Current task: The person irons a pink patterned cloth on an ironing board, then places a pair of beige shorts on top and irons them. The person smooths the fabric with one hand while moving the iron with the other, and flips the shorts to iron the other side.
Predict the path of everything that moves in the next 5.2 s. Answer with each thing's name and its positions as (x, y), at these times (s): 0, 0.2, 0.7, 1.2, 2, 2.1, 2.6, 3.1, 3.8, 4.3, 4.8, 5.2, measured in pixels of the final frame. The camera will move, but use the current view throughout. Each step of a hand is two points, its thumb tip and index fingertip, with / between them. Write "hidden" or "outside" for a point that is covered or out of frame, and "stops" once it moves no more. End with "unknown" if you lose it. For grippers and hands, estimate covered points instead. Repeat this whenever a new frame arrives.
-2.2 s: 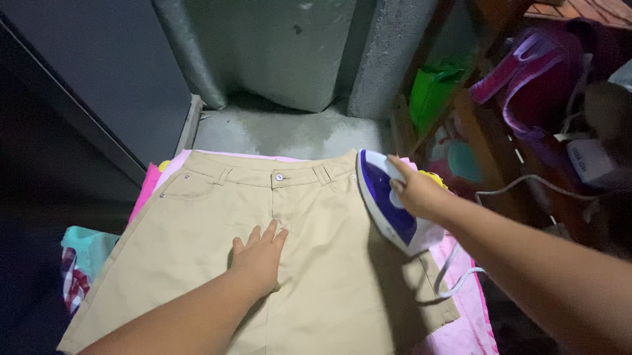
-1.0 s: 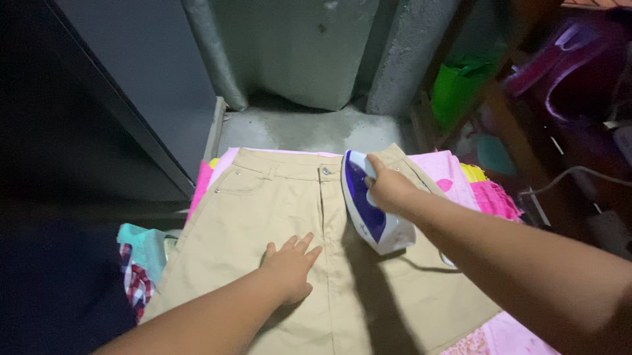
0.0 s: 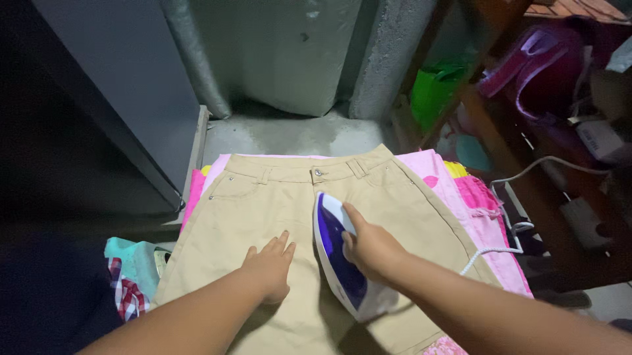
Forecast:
purple and white iron: (350, 258) (346, 253) (348, 255) (398, 253) (402, 225) (413, 242) (420, 231) (507, 303) (567, 247) (558, 220) (581, 236) (588, 239)
beige shorts: (316, 251) (316, 251) (316, 251) (316, 251) (316, 251) (316, 251) (316, 251) (316, 251) (316, 251) (338, 220) (319, 227) (340, 250)
left hand: (276, 283)/(291, 242) (273, 282)/(291, 243) (269, 282)/(293, 245) (295, 266)/(313, 227) (303, 271)/(324, 233) (305, 270)/(325, 233) (305, 270)/(324, 236) (311, 280)/(324, 240) (402, 262)/(410, 224) (445, 239)/(470, 218) (420, 233)/(407, 221) (452, 171)/(455, 172)
right hand: (345, 238)/(349, 203) (341, 233)/(344, 199) (342, 235)/(345, 200) (399, 232)/(401, 204) (399, 211)/(396, 179) (412, 229)/(410, 195) (417, 214)/(415, 183) (514, 289)/(518, 274) (578, 245)/(567, 237) (562, 214)/(561, 212) (584, 226)/(578, 225) (594, 227)/(584, 225)

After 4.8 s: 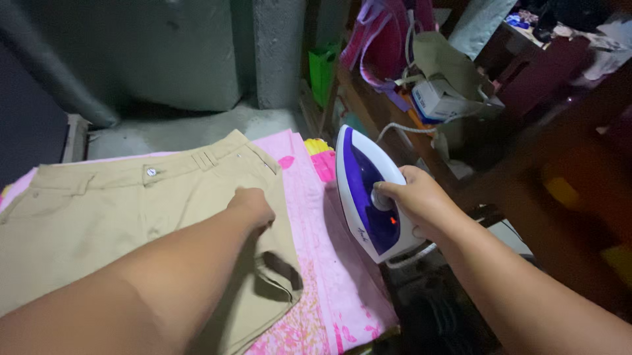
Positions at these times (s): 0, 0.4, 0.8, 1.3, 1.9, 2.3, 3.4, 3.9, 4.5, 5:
purple and white iron: (379, 194) (381, 196) (380, 181) (357, 183) (327, 195) (325, 207) (381, 208) (395, 202) (311, 234) (290, 226)
beige shorts: (158, 232) (145, 257) (242, 146) (192, 245) (186, 259) (202, 259) (116, 266) (144, 271) (136, 256) (136, 256)
left hand: (269, 217)/(261, 206) (257, 149)/(264, 150) outside outside outside (42, 210)/(28, 220) (277, 281)/(287, 261) (314, 302)/(306, 275) (214, 296)/(190, 230) (212, 305)/(201, 232)
right hand: (376, 184)/(380, 183) (380, 184)/(382, 183) (383, 168)/(385, 171) (358, 170)/(364, 176) (327, 186)/(337, 184) (327, 200)/(340, 196) (386, 204)/(391, 199) (398, 198)/(404, 193) (299, 220)/(286, 185) (290, 217)/(281, 186)

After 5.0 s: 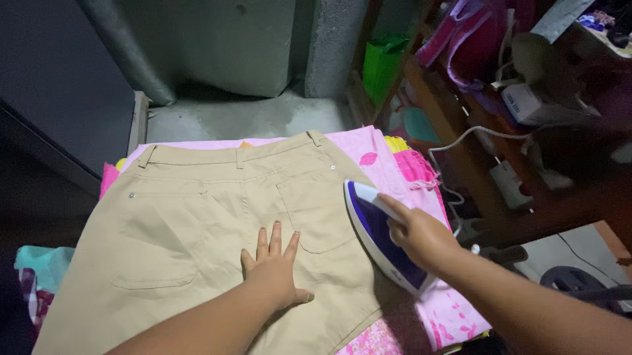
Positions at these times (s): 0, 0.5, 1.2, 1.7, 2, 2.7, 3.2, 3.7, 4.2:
purple and white iron: (387, 237) (377, 217) (378, 226) (478, 224) (528, 241) (536, 238) (404, 263) (377, 267) (356, 237)
beige shorts: (237, 247) (237, 247) (237, 247) (237, 247) (244, 238) (274, 254) (258, 247) stops
left hand: (309, 303)/(295, 230) (302, 296)/(283, 224) (293, 282)/(271, 217) (371, 291)/(360, 257) (404, 299)/(399, 269) (449, 293)/(437, 271) (305, 310)/(274, 244) (293, 340)/(283, 246) (285, 345)/(283, 248)
right hand: (389, 228)/(379, 196) (378, 205)/(372, 175) (375, 214)/(368, 182) (487, 213)/(492, 175) (536, 225)/(541, 185) (542, 223)/(541, 178) (395, 242)/(385, 204) (374, 255)/(365, 216) (349, 220)/(344, 186)

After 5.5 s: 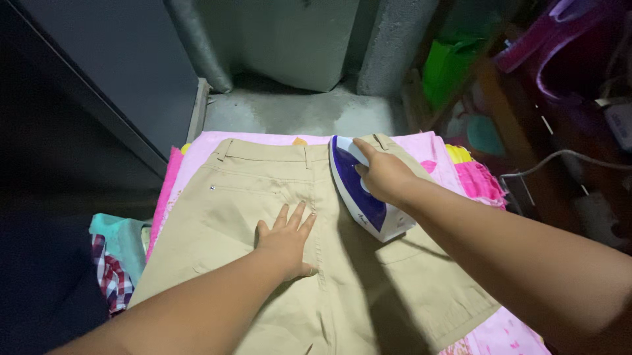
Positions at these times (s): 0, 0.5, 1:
purple and white iron: (367, 189) (368, 172) (386, 175)
right hand: (358, 168)/(356, 139) (360, 151)/(358, 124) (379, 151)/(379, 126)

